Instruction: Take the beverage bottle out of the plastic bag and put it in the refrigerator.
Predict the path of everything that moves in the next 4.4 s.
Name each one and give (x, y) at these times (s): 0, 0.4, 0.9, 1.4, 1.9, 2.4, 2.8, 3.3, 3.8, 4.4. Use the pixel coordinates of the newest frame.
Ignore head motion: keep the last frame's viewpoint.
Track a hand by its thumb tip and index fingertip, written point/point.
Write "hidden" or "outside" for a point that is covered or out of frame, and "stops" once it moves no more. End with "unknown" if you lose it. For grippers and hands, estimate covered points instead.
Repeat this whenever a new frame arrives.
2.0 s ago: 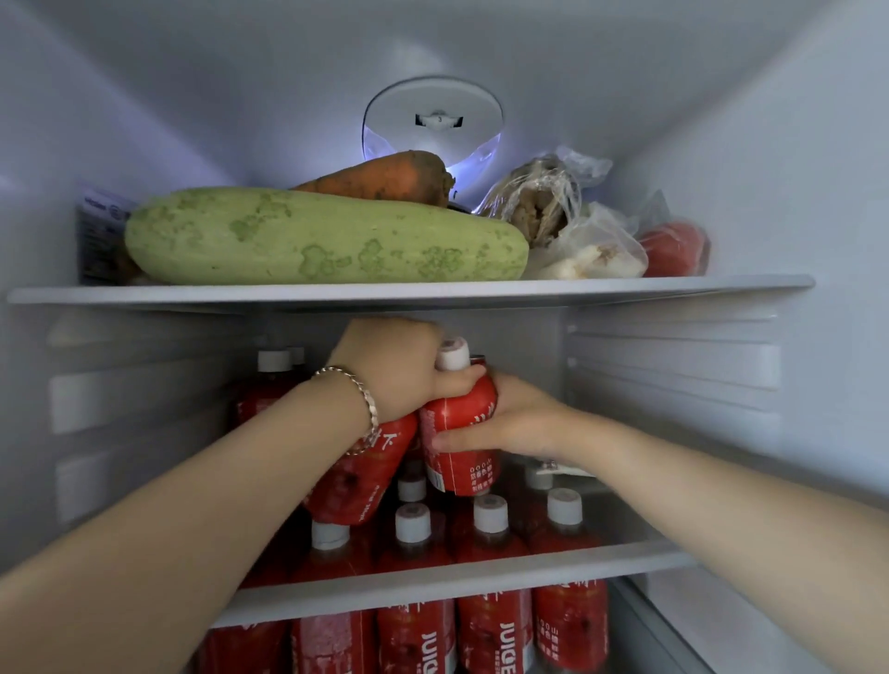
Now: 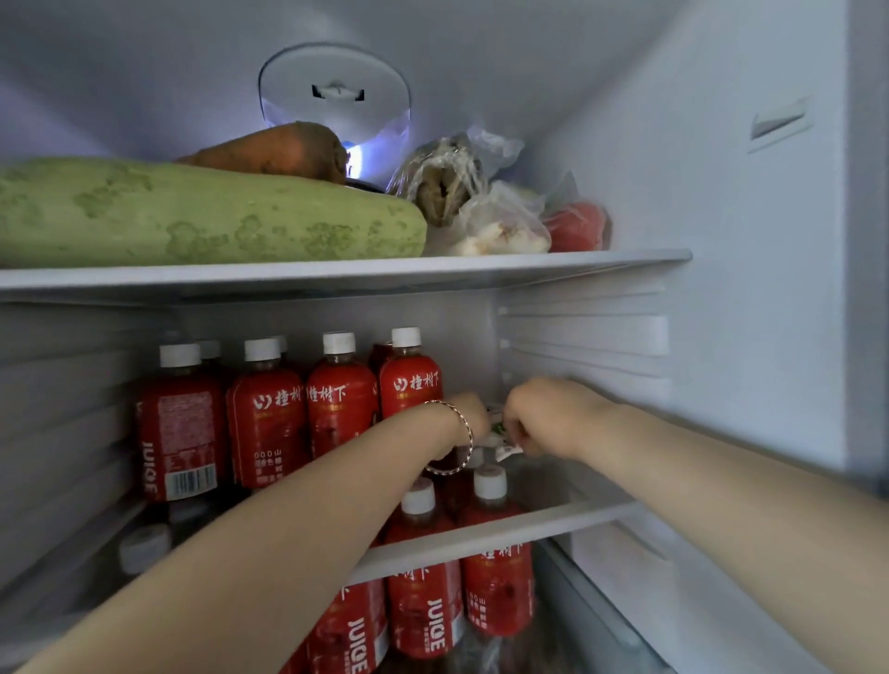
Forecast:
flat white food packet: (501, 436) (520, 443) (505, 443) (545, 440) (533, 443) (655, 515) hidden hidden hidden hidden
right hand: (527, 434)/(510, 434) (520, 435)/(505, 429) (492, 451)/(484, 442) (534, 376)/(527, 375) (539, 400)/(534, 412) outside unknown

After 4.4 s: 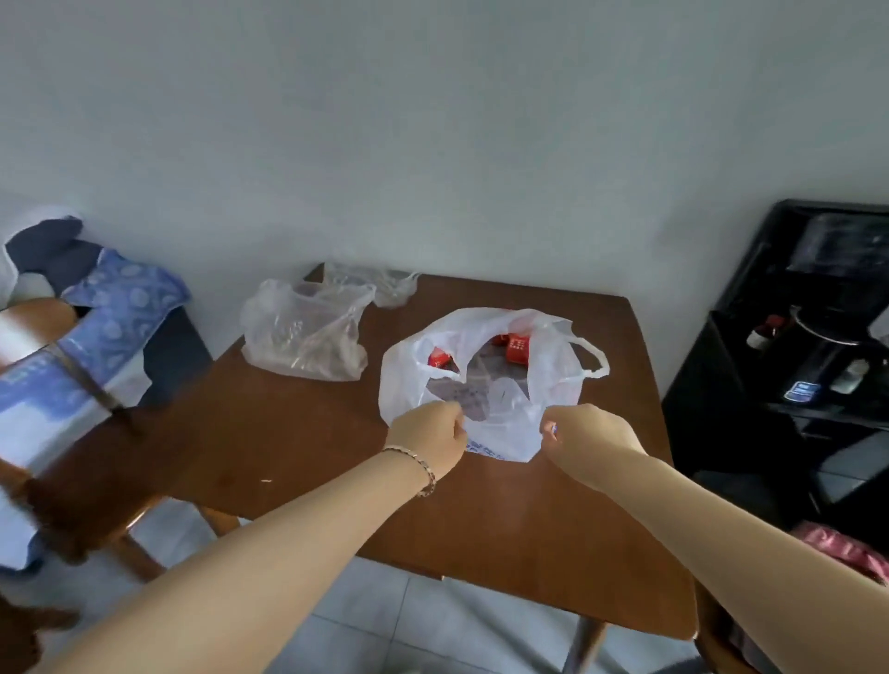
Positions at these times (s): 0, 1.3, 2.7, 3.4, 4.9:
red juice bottle with white cap: (440, 360) (435, 328) (449, 338) (434, 330) (439, 354)
red juice bottle with white cap: (518, 349) (518, 349) (493, 350) (473, 346) (468, 351)
red juice bottle with white cap: hidden (532, 365) hidden hidden (534, 397)
white plastic shopping bag: (486, 382) (484, 351) (471, 351) stops
left hand: (456, 418)/(456, 427) (393, 330)/(412, 303) (467, 352)/(466, 340) (468, 319)/(453, 333) (477, 335)/(451, 355)
right hand: (554, 425)/(547, 427) (443, 353)/(426, 329) (478, 358)/(490, 330) (487, 327)/(471, 350) (491, 386)/(500, 376)

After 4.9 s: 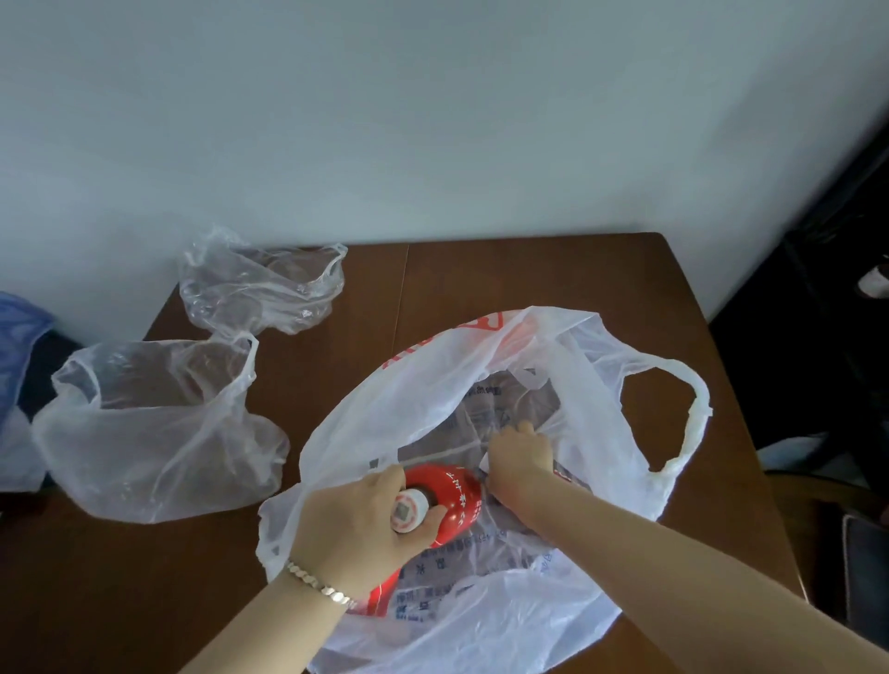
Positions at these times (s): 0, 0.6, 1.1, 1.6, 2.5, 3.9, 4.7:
red juice bottle with white cap: (378, 584) (307, 599) hidden hidden hidden hidden hidden
red juice bottle with white cap: (439, 503) (409, 497) hidden hidden hidden hidden hidden
red juice bottle with white cap: (558, 475) (532, 486) outside hidden hidden hidden hidden
left hand: (450, 493)/(407, 510) (451, 477)/(399, 464) unknown
right hand: (487, 469)/(498, 437) (523, 449)/(551, 444) unknown

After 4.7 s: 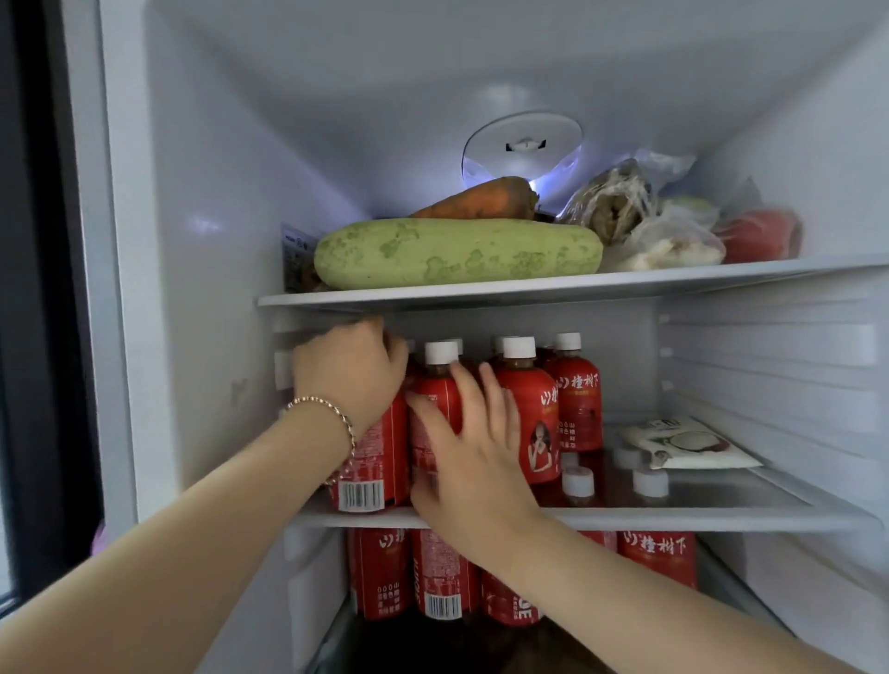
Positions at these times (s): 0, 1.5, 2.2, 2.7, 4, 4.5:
red juice bottle with white cap: (368, 445) (367, 409) (320, 478) stops
red juice bottle with white cap: (440, 421) (437, 409) (432, 465) stops
red juice bottle with white cap: (525, 420) (502, 409) (524, 439) stops
left hand: (399, 324)/(381, 334) (459, 441)/(430, 361) outside unknown
right hand: (418, 472)/(407, 386) (478, 449)/(535, 359) outside unknown

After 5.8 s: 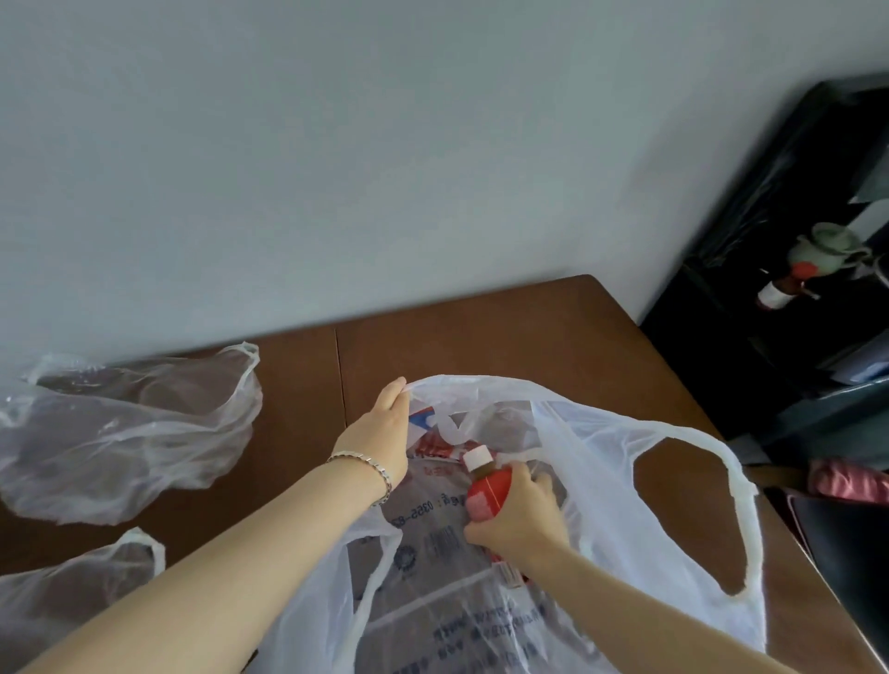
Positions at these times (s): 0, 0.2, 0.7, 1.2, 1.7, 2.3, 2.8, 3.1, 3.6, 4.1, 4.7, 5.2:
red juice bottle with white cap: (493, 507) (539, 548) hidden hidden hidden hidden hidden hidden hidden hidden hidden hidden
white plastic shopping bag: (500, 542) (494, 545) (479, 541) stops
left hand: (379, 444)/(404, 383) (384, 455)/(411, 400) outside unknown
right hand: (461, 527)/(503, 459) (495, 554)/(528, 475) unknown

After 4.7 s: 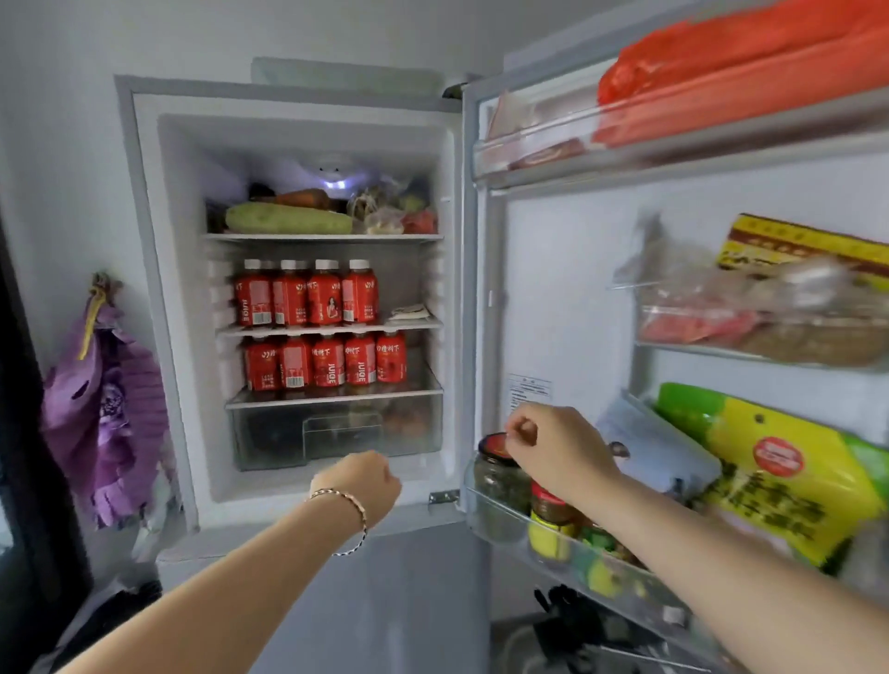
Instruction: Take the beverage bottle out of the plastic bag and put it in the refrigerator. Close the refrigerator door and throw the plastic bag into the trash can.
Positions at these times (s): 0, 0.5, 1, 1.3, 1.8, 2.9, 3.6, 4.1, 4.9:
refrigerator door: (681, 347) (716, 325) (820, 361) outside (434, 416) (238, 330) hidden hidden hidden
left hand: (387, 470)/(381, 481) (622, 542)/(607, 555) (645, 587)/(624, 585) outside/(476, 634) outside outside unknown
right hand: (509, 427)/(502, 430) outside outside outside outside/(209, 647) (120, 401)/(120, 371) outside unknown

